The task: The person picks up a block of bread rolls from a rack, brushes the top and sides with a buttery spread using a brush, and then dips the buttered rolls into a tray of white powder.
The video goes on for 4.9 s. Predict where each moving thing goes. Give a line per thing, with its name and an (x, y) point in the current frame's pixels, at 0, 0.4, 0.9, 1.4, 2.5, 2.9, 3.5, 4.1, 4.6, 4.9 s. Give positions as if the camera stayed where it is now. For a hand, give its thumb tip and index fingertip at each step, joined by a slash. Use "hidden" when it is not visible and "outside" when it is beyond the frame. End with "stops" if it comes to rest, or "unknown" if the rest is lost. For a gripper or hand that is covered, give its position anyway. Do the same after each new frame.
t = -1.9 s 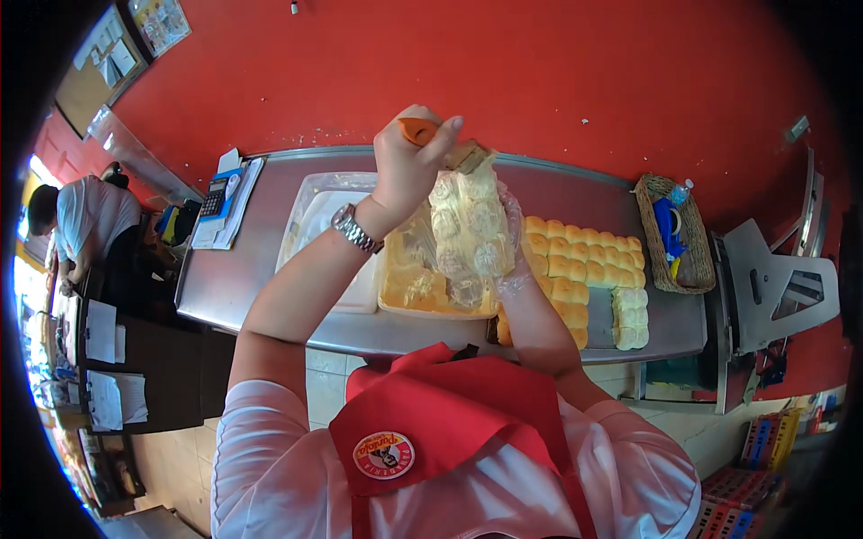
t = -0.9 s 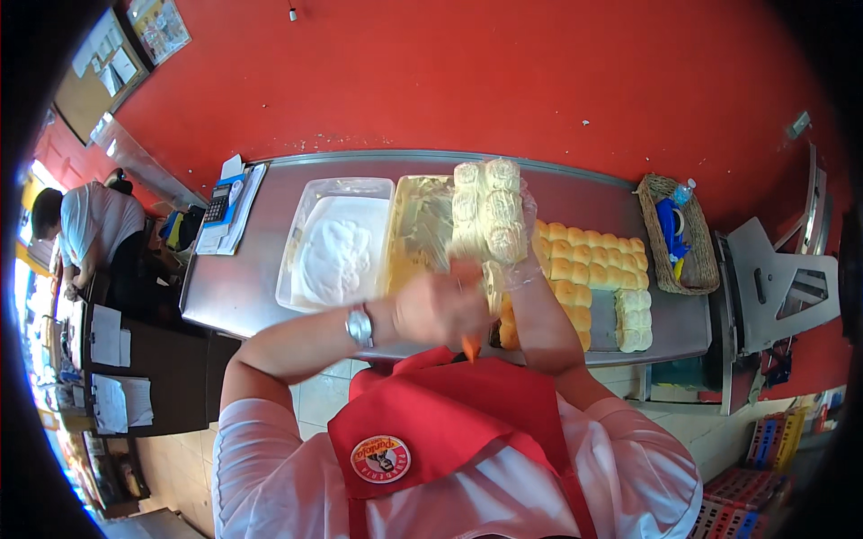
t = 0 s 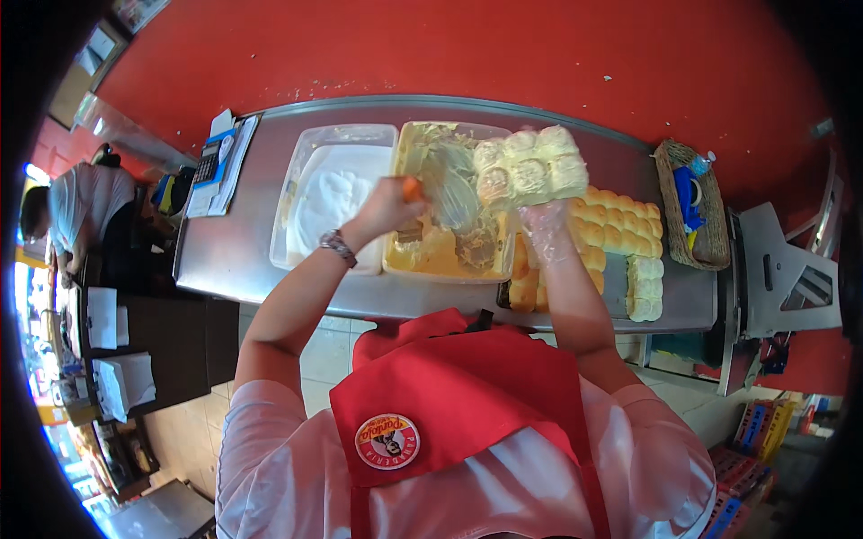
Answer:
pastry brush with orange-tipped wooden handle: (421, 193) (478, 234) (467, 194) (422, 160) (436, 233) (500, 260) (511, 275) (524, 284) (430, 255) (258, 199)
block of six buttered bread rolls: (530, 167) (515, 168) (521, 168) (518, 160) (485, 175) (482, 173) (479, 171) (476, 170) (419, 171) (375, 179)
left hand: (427, 196)/(418, 200) (489, 249)/(479, 247) (485, 188)/(473, 194) (367, 125)/(383, 142) (465, 217)/(455, 221) (499, 262)/(495, 265) (514, 294)/(513, 297) (522, 293)/(510, 296) (418, 250)/(412, 258) (227, 192)/(237, 203)
right hand: (573, 152)/(541, 138) (568, 155)/(532, 138) (572, 154)/(518, 125) (560, 148)/(520, 119) (530, 142)/(473, 127) (529, 146)/(481, 128) (528, 146)/(479, 127) (510, 144)/(473, 123) (422, 144)/(398, 132) (376, 141)/(350, 136)

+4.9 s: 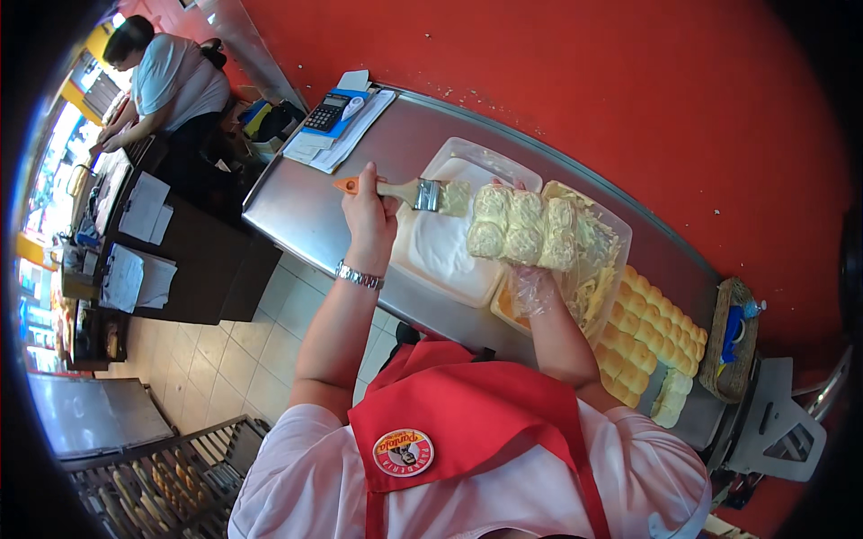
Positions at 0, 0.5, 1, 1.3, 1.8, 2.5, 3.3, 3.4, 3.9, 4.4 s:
pastry brush with orange-tipped wooden handle: (409, 193) (400, 166) (311, 191) (290, 205) (274, 223) (274, 219) (285, 209) stops
block of six buttered bread rolls: (523, 228) (490, 226) (451, 227) (461, 220) (467, 222) (453, 234) (477, 237) (474, 240) (474, 239) (489, 200)
left hand: (378, 168)/(384, 185) (376, 132)/(376, 144) (287, 165)/(291, 177) (265, 188)/(269, 199) (252, 207)/(257, 218) (248, 203)/(255, 216) (258, 193)/(265, 205) stops
right hand: (540, 195)/(515, 176) (521, 196)/(492, 179) (442, 234)/(454, 194) (436, 247)/(446, 213) (455, 249)/(458, 214) (449, 247)/(455, 231) (506, 215)/(488, 214) (502, 217)/(485, 217) (506, 223)/(488, 220) (477, 213)/(485, 201)

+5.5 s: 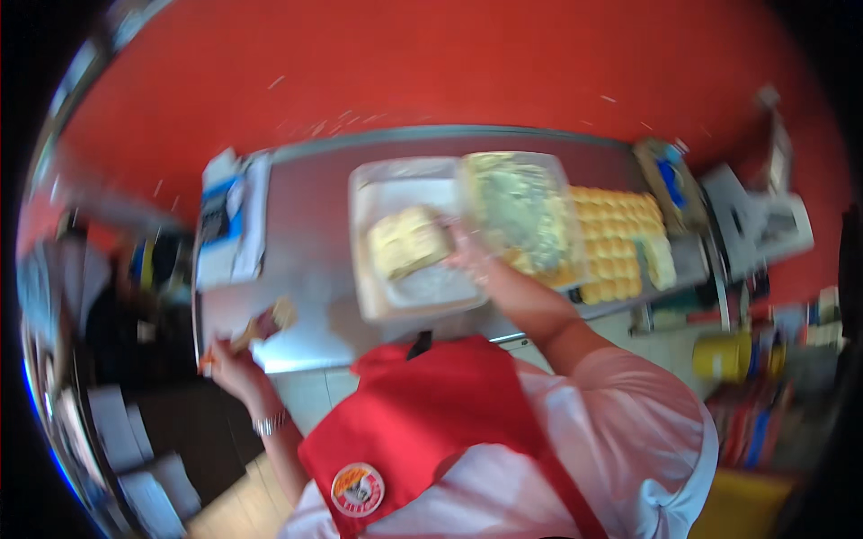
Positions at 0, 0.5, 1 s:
pastry brush with orange-tipped wooden handle: (251, 331) (232, 269) (450, 228)
block of six buttered bread rolls: (409, 243) (628, 219) (660, 286)
left hand: (211, 339)/(221, 337) (216, 272)/(191, 259) (414, 203)/(425, 226)
right hand: (432, 215)/(412, 216) (661, 217)/(644, 202) (666, 269)/(656, 260)

